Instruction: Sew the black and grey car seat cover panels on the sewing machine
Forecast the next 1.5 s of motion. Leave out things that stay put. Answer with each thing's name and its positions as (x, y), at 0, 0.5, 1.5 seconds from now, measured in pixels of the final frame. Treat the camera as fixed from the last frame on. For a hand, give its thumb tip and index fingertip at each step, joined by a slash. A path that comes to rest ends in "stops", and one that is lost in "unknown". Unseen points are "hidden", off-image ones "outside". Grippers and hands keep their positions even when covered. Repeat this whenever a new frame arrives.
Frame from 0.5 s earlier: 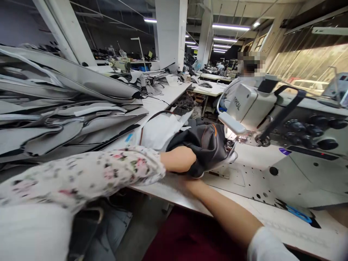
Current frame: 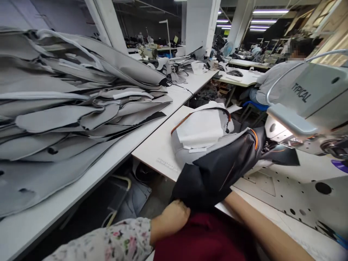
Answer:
black and grey car seat cover: (217, 156) (216, 153) (215, 149)
left hand: (186, 216)/(185, 217) (197, 218)/(203, 213) (197, 158)/(198, 145)

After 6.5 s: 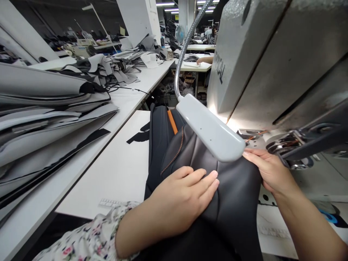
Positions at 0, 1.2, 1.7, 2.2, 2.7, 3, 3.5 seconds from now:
black and grey car seat cover: (204, 178) (190, 186) (186, 181) (188, 189) (190, 184) (193, 185) (195, 184)
left hand: (206, 196)/(217, 182) (202, 158)/(219, 166) outside (203, 184)/(203, 184) (203, 185)/(204, 186) (206, 179)/(211, 180) (207, 176)/(217, 176)

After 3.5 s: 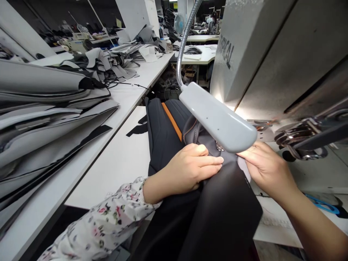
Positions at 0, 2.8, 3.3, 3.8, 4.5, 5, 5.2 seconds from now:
black and grey car seat cover: (198, 178) (202, 163) (206, 165) (195, 153) (192, 150) (190, 153) (190, 154)
left hand: (210, 170)/(220, 169) (220, 179)/(219, 185) (218, 165)/(221, 169) (215, 188)/(226, 190) (232, 198)/(239, 183) (231, 194)/(236, 181) (230, 197)/(237, 185)

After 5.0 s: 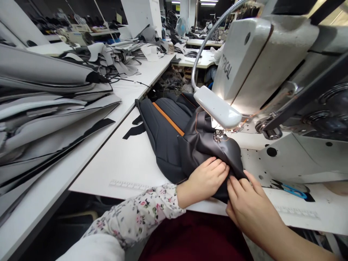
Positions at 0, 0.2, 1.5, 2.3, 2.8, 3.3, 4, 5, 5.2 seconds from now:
black and grey car seat cover: (190, 145) (191, 146) (197, 142) (199, 144) (199, 141) (193, 133) (191, 130) stops
left hand: (224, 178)/(229, 168) (223, 180)/(229, 171) (204, 162)/(212, 162) (211, 151)/(215, 155) (209, 146)/(216, 153) (206, 169)/(200, 168) (210, 157)/(209, 159) (212, 151)/(209, 155) (214, 152)/(210, 154)
right hand: (232, 197)/(226, 186) (233, 191)/(230, 199) (238, 169)/(231, 175) (238, 151)/(232, 155) (237, 147)/(229, 147) (229, 168)/(218, 169) (229, 173)/(215, 165) (236, 157)/(221, 158) (235, 154)/(223, 157)

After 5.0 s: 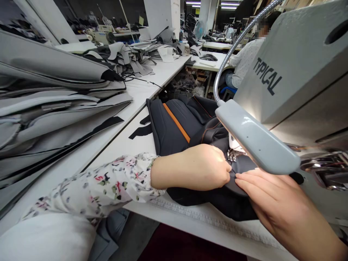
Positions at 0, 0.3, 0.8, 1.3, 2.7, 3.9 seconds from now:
black and grey car seat cover: (201, 144) (200, 144) (201, 145) (205, 147) (177, 191) (172, 184)
left hand: (225, 173)/(221, 176) (228, 176)/(222, 176) (230, 176)/(226, 182) (235, 179)/(224, 177) (221, 170)/(229, 175) (236, 189)/(244, 180)
right hand: (259, 190)/(237, 187) (257, 186)/(239, 185) (248, 213)/(230, 204) (193, 217)/(185, 204) (254, 183)/(236, 166) (258, 169)/(236, 156)

